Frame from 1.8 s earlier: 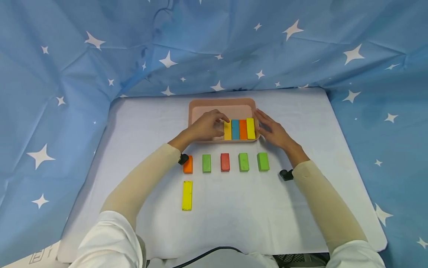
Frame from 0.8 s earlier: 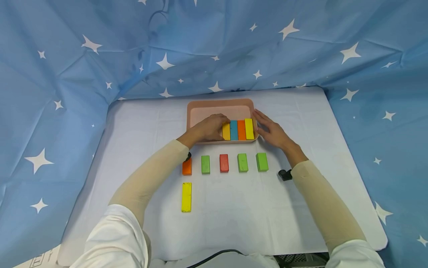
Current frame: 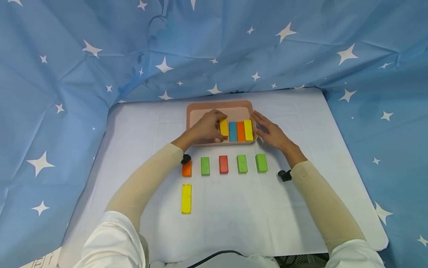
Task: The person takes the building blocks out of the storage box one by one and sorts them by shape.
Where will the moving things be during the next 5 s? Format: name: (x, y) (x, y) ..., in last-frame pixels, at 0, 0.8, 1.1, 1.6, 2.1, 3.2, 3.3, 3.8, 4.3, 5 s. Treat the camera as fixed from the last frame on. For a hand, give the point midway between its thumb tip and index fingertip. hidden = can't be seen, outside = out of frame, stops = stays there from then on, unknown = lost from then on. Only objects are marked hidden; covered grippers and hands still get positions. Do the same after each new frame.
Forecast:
long golden-yellow block: (224, 127) (212, 157) (209, 174) (207, 194) (207, 197) stops
left hand: (229, 127) (217, 158) (214, 178) (211, 198) (210, 200) (215, 183) (216, 175) (229, 135) (237, 132) (237, 131)

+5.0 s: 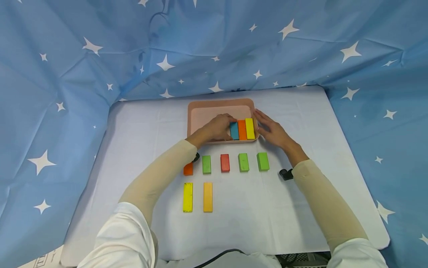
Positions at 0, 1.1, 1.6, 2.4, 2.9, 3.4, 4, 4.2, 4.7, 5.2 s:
long blue block: (234, 130) (229, 121) (230, 140) (230, 194) stops
left hand: (239, 130) (235, 122) (235, 143) (235, 197) (232, 198) (230, 197) (239, 174) (243, 155) (246, 128) (247, 129)

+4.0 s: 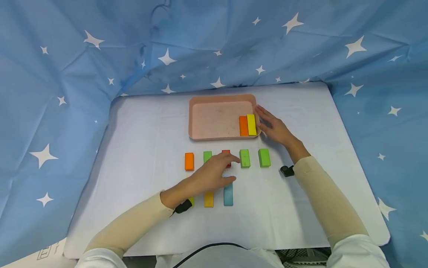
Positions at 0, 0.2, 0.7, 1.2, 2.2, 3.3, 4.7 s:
long orange block: (243, 126) (243, 126) (244, 126) (244, 126) (243, 125) (247, 136) (249, 192)
left hand: (241, 170) (245, 151) (248, 124) (249, 126) (249, 124) (253, 138) (251, 195)

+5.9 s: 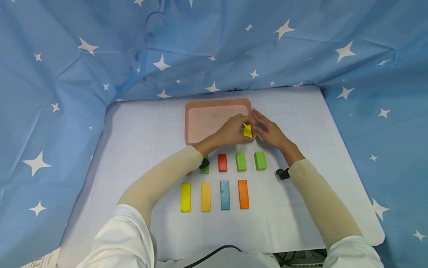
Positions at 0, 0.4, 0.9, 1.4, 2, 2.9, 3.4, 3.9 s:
long bright yellow block: (247, 129) (247, 128) (247, 127) (247, 127) (243, 122) (264, 185) (267, 196) (268, 195)
left hand: (256, 134) (251, 126) (251, 127) (252, 128) (249, 123) (269, 185) (272, 197) (271, 197)

